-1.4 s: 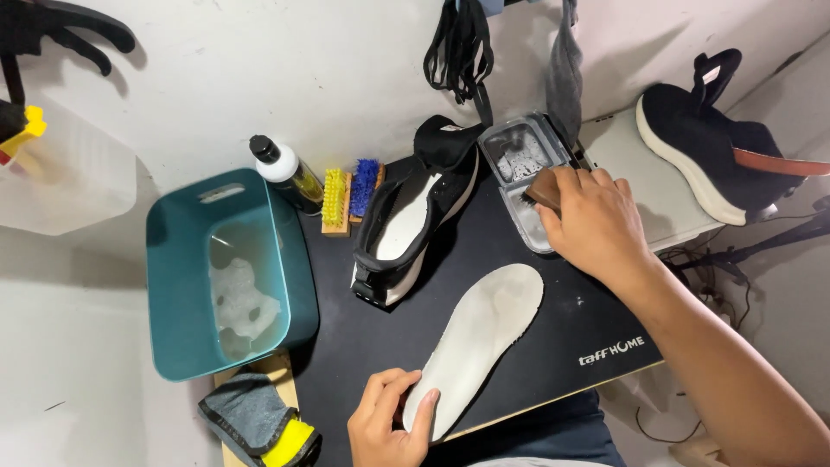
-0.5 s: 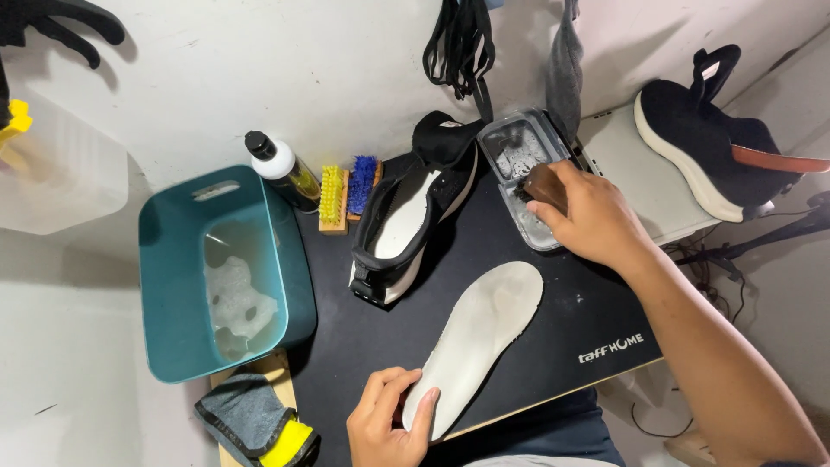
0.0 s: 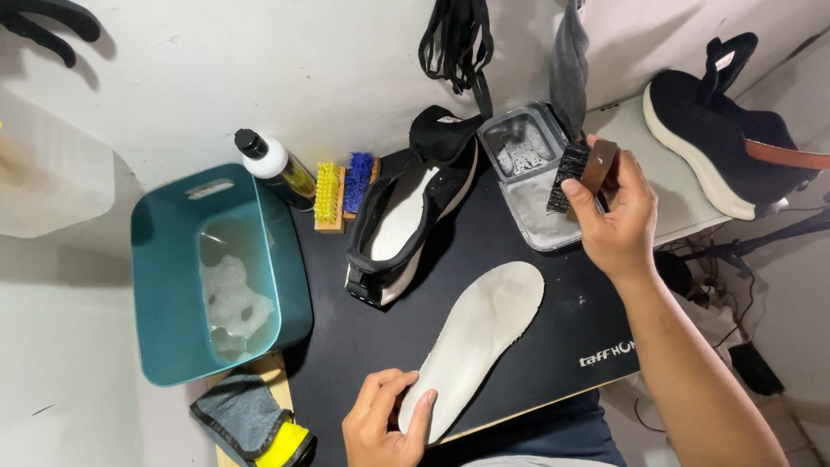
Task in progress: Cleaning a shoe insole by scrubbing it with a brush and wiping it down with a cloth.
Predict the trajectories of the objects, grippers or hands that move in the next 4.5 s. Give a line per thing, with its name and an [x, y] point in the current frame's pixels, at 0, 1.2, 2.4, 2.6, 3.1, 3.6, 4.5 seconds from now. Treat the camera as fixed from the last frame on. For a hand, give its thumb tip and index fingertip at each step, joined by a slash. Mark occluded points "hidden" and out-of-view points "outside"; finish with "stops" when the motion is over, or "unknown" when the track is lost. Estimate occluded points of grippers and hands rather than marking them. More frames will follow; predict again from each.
wooden brush with black bristles: [584, 176] [596, 189] [590, 193] [582, 191] [586, 194] stops
left hand: [430, 392]/[416, 378] [433, 386]/[419, 375] [430, 389]/[419, 383] [425, 389]/[418, 390] [468, 415]/[428, 375] [455, 411]/[422, 375] [463, 412]/[419, 368]
right hand: [568, 181]/[588, 144] [594, 183]/[597, 186] [587, 189]/[593, 190] [579, 192]/[588, 183] [583, 196]/[590, 192] [577, 199]/[584, 170] [566, 199]/[594, 182]

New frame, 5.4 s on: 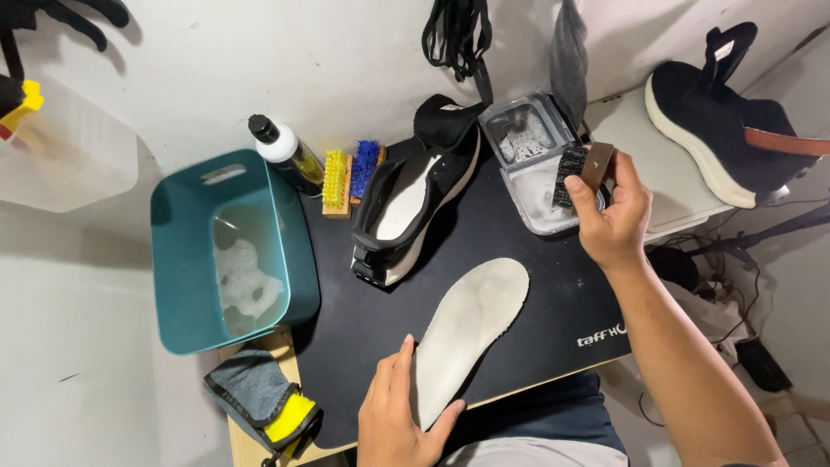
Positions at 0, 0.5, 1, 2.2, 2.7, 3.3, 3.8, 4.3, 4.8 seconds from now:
wooden brush with black bristles: [584, 173] [598, 171] [485, 311] [507, 311] [549, 291] [554, 286] [556, 287] [551, 296] [546, 302]
white shoe insole: [463, 337] [461, 344] [454, 344] [442, 351] [451, 342] [453, 339] [451, 342] stops
left hand: [460, 401]/[408, 337] [456, 404]/[413, 346] [454, 413]/[415, 358] [438, 413]/[398, 359] [447, 402]/[408, 348] [450, 398]/[411, 345] [450, 398]/[411, 346] [452, 405]/[410, 349] [455, 411]/[413, 354]
right hand: [572, 179]/[587, 156] [602, 172]/[597, 153] [473, 313]/[485, 301] [494, 319]/[502, 300] [577, 283]/[544, 281] [595, 272]/[555, 275] [596, 271]/[555, 277] [587, 284]/[548, 287] [579, 289]/[542, 292]

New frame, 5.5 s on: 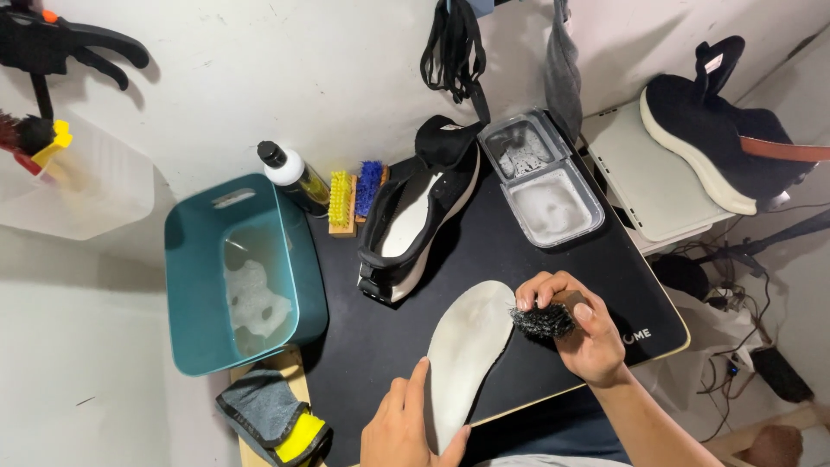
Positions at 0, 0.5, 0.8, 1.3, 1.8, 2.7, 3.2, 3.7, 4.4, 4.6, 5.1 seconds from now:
wooden brush with black bristles: [546, 319] [546, 317] [547, 317] [443, 406] hidden hidden hidden hidden hidden hidden [499, 315]
white shoe insole: [459, 367] [460, 374] [462, 374] [456, 374] [452, 383] [448, 380] [447, 379] [454, 373] [452, 372] [451, 376] [455, 368]
left hand: [468, 431]/[423, 361] [468, 442]/[423, 364] [473, 440]/[423, 353] [462, 434]/[422, 383] [465, 437]/[417, 389] [456, 423]/[412, 398] [457, 425]/[409, 400] [458, 427]/[410, 400] [459, 421]/[410, 397] stops
right hand: [576, 305]/[543, 309] [576, 304]/[541, 309] [577, 304]/[542, 309] [430, 402]/[451, 389] [448, 350]/[458, 334] [429, 350]/[442, 343] [436, 383]/[449, 373] [479, 337]/[492, 329] [469, 356]/[486, 346] [457, 371]/[472, 366] [482, 314]/[495, 304]

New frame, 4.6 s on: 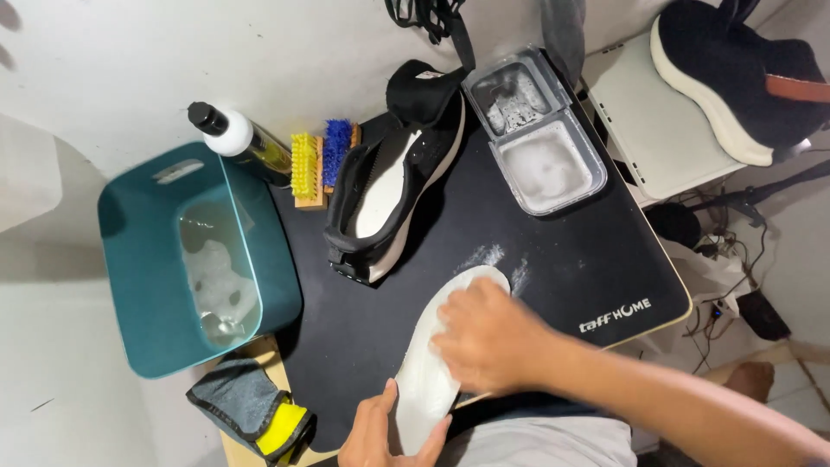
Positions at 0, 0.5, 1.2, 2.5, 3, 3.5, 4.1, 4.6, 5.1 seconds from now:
wooden brush with black bristles: hidden [488, 294] [562, 298] hidden hidden [477, 304] [522, 300] [563, 296] [534, 346]
white shoe insole: [437, 358] [441, 350] [453, 344] [432, 357] [429, 354] [430, 349] [439, 344] [443, 340] [450, 332]
left hand: [444, 409]/[392, 386] [441, 405]/[392, 382] [461, 413]/[397, 360] [389, 444]/[374, 439] [386, 442]/[372, 440] [392, 432]/[377, 430] [392, 431]/[382, 428] [411, 427]/[384, 421] [442, 434]/[417, 388]
right hand: [443, 355]/[460, 349] [470, 292]/[484, 281] [566, 299]/[551, 293] [376, 364]/[395, 352] [386, 394]/[403, 382] [467, 291]/[482, 288] [402, 426]/[424, 421] [547, 289]/[560, 285] [508, 343]/[500, 317]

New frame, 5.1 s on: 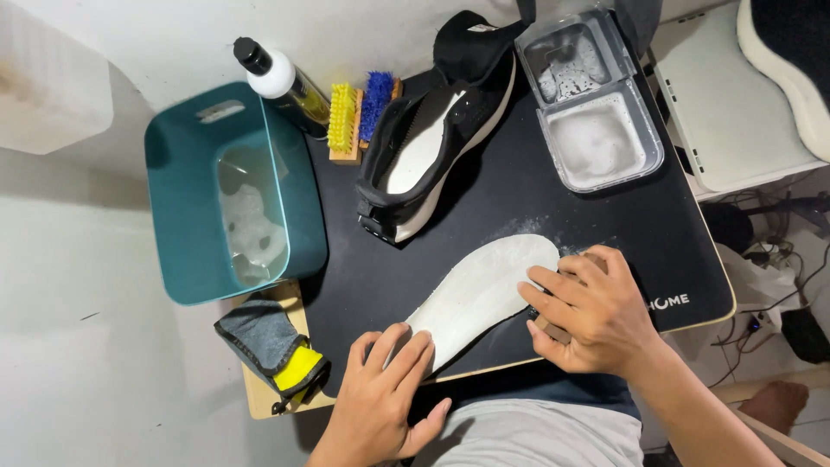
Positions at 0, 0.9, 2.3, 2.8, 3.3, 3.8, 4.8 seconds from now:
wooden brush with black bristles: [555, 324] [559, 320] [563, 318] [562, 324] [569, 320] [573, 309] [583, 313]
white shoe insole: [471, 300] [475, 292] [478, 291] [480, 293] [483, 286] stops
left hand: [450, 396]/[430, 349] [505, 351]/[495, 283] [478, 346]/[473, 286] [516, 323]/[509, 253] [469, 357]/[463, 311] [439, 360]/[453, 323] [537, 312]/[564, 254]
right hand: [529, 318]/[524, 291] [532, 313]/[532, 289] [539, 312]/[542, 293] [540, 316]/[539, 294] [545, 314]/[547, 292] [554, 304]/[555, 277] [564, 308]/[564, 279]

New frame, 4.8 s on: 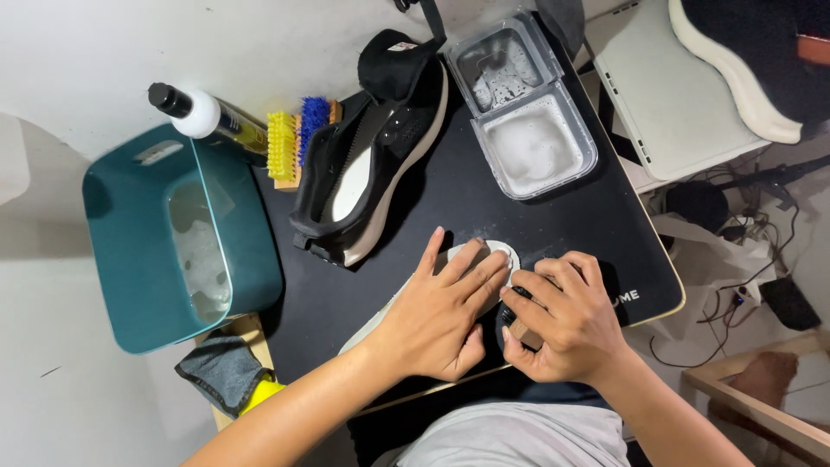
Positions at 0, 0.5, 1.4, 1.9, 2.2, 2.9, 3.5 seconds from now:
left hand: [482, 330]/[505, 268] [407, 406]/[409, 363] [470, 359]/[483, 293] [490, 330]/[511, 268] [485, 340]/[487, 281] [484, 327]/[485, 256] [408, 343]/[398, 303]

